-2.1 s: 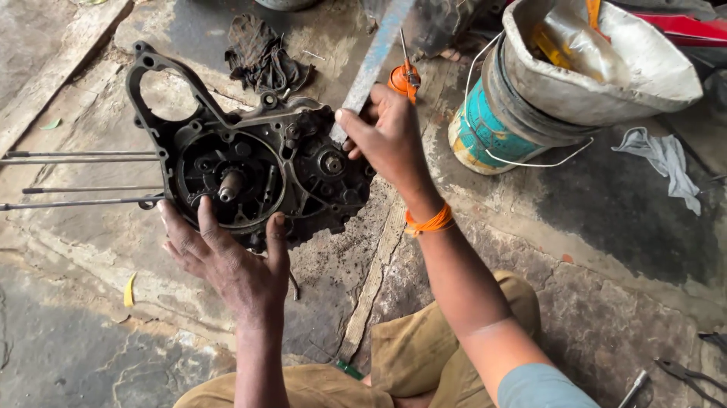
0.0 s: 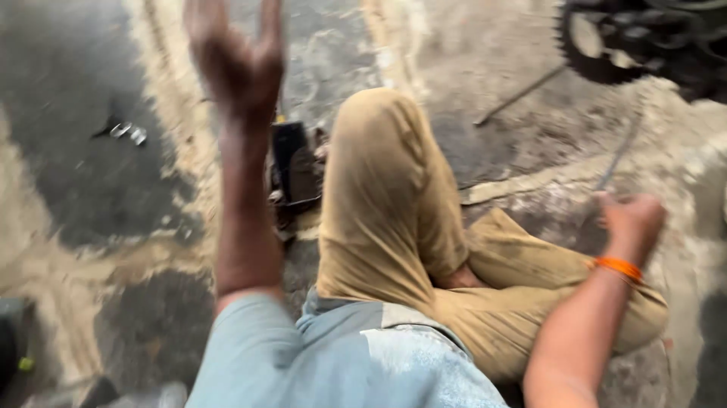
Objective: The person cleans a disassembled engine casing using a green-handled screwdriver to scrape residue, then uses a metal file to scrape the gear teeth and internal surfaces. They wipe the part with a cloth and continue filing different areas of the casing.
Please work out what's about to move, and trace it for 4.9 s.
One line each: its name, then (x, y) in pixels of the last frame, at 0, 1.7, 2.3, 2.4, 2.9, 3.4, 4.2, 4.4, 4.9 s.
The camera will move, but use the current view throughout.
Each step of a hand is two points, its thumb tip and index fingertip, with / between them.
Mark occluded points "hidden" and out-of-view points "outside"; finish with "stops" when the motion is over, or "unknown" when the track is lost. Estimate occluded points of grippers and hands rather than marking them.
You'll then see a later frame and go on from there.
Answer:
black engine casing with long studs: (653, 40) (653, 40) (689, 5) (664, 10) (681, 14) (672, 6) outside outside outside
flat metal blade with blue paint: (616, 161) (620, 214) stops
grey-brown wiping cloth: hidden (674, 269) outside outside outside outside (694, 166) outside outside
right hand: (592, 196)/(603, 211) (593, 250)/(616, 207) outside outside outside outside (707, 187)/outside outside outside

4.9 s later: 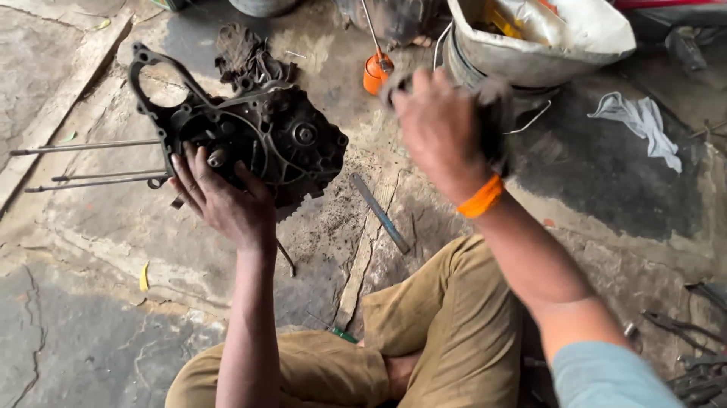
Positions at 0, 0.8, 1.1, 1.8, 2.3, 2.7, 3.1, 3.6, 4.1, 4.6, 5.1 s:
black engine casing with long studs: (244, 138) (236, 142) (234, 145) (247, 142) (240, 138) (256, 147) (249, 143) (251, 146) (256, 149) (240, 152) (233, 153)
grey-brown wiping cloth: (477, 108) (340, 96) (315, 177) (280, 92) (217, 97) (346, 114) (349, 139) (265, 132) (354, 142) (315, 160) (303, 112)
left hand: (234, 163)/(197, 149) (226, 170)/(191, 154) (228, 172)/(193, 157) (240, 166)/(209, 150) (239, 171)/(205, 150) (245, 177)/(182, 153) (240, 174)/(174, 151) (207, 176)/(182, 159) (208, 182)/(183, 164) (190, 184)/(164, 167) (188, 191)/(159, 171)
right hand: (405, 123)/(408, 124) (355, 136)/(365, 144) (340, 157)/(340, 164) (320, 64)/(324, 52) (277, 102)/(273, 78) (389, 96)/(371, 93) (389, 88)/(378, 84) (289, 147)/(296, 136) (372, 114)/(363, 112) (319, 191)/(323, 147) (300, 98)/(298, 55)

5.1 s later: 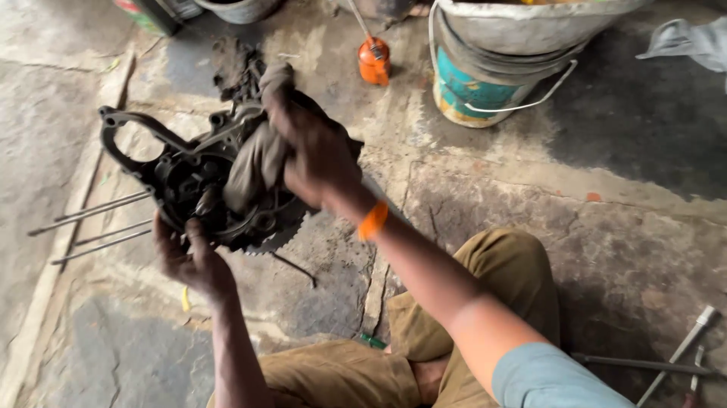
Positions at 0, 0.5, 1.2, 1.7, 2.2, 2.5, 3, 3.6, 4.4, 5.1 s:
black engine casing with long studs: (227, 179) (227, 173) (234, 174) (236, 167) (238, 167) (239, 165) (242, 161) (244, 163) (237, 159) (231, 162)
flat metal blade with blue paint: (394, 215) (394, 215) (394, 215) (394, 215) (396, 208) (397, 207) (407, 148) (422, 154) (367, 147) (338, 168)
grey-brown wiping cloth: (270, 142) (299, 145) (643, 161) (581, 255) stops
left hand: (193, 219)/(165, 204) (194, 218)/(163, 211) (199, 216)/(166, 202) (203, 215)/(167, 201) (206, 205)/(173, 196) (215, 204)/(178, 203) (216, 204)/(187, 201) (215, 207)/(185, 202) (255, 220)/(175, 192) (252, 218)/(173, 192)
right hand: (278, 119)/(273, 76) (273, 181)/(294, 151) (726, 139)/(706, 125) (466, 192)/(475, 183) (417, 219)/(422, 201) (419, 218)/(420, 207) (414, 180)/(419, 179) (426, 186)/(434, 185) (331, 163)/(337, 160) (307, 179)/(310, 179)

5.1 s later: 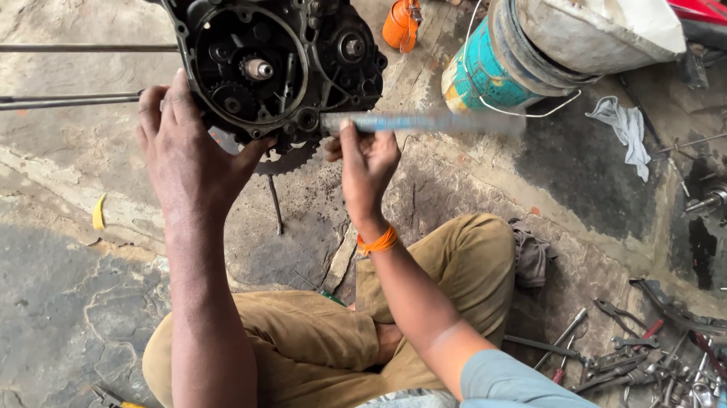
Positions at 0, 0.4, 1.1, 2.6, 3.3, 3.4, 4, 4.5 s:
flat metal blade with blue paint: (423, 122) (428, 84) (394, 63) (388, 65) (377, 98) (378, 98) (376, 144) (369, 159)
left hand: (270, 142)/(185, 68) (271, 144)/(183, 67) (268, 144)/(178, 68) (266, 148)/(175, 72) (265, 148)/(171, 72) (265, 149)/(170, 73) (264, 154)/(175, 73) (260, 157)/(173, 70)
right hand: (355, 120)/(355, 122) (345, 122)/(345, 123) (327, 113)/(329, 113) (328, 118)/(329, 120) (309, 112)/(309, 117) (307, 114)/(305, 120) (300, 136)/(293, 147) (292, 146)/(285, 148)

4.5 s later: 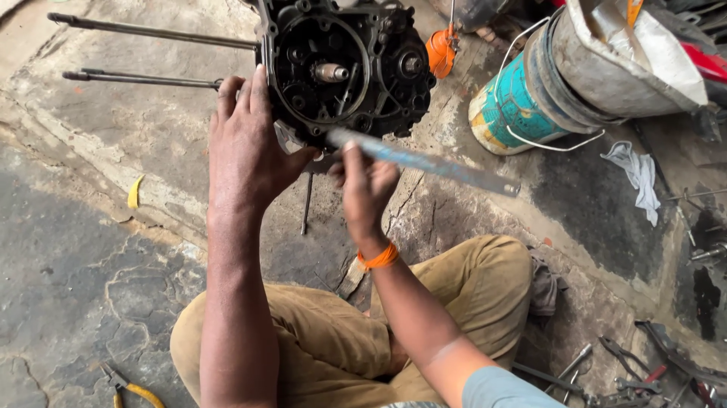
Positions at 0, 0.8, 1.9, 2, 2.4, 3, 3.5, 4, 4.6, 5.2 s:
black engine casing with long studs: (341, 68) (343, 69) (342, 84) (344, 82) (342, 98) (346, 97) (354, 104) (355, 101) (345, 106) (343, 105)
flat metal blade with blue paint: (425, 163) (405, 185) (415, 217) (454, 185) (442, 241) (441, 224) (457, 228) (414, 198) (497, 128) (344, 15)
left hand: (313, 153)/(256, 65) (312, 154)/(254, 67) (322, 174)/(260, 89) (326, 179)/(262, 99) (327, 192)/(272, 144) (308, 183)/(279, 151) (319, 190)/(295, 134) (320, 186)/(294, 136) (321, 186)/(291, 137) (321, 178)/(293, 140)
right hand: (346, 146)/(337, 147) (346, 139)/(340, 148) (359, 154)/(357, 160) (362, 159)/(362, 170) (375, 178)/(374, 190) (371, 174)/(373, 193) (376, 182)/(379, 182) (347, 172)/(333, 179) (355, 129)/(360, 131) (309, 81)/(309, 69)

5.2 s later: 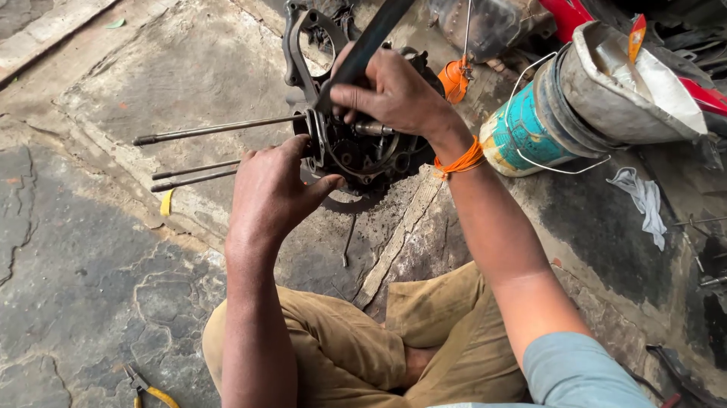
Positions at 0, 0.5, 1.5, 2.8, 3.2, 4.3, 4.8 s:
flat metal blade with blue paint: (369, 40) (374, 40) outside (516, 71) (475, 77) (326, 56) (359, 42)
right hand: (334, 97)/(334, 86) (335, 93)/(336, 82) outside/(340, 8) (417, 73)/(410, 74) (392, 86)/(392, 85) (376, 76)/(375, 69) (381, 69)/(380, 68)

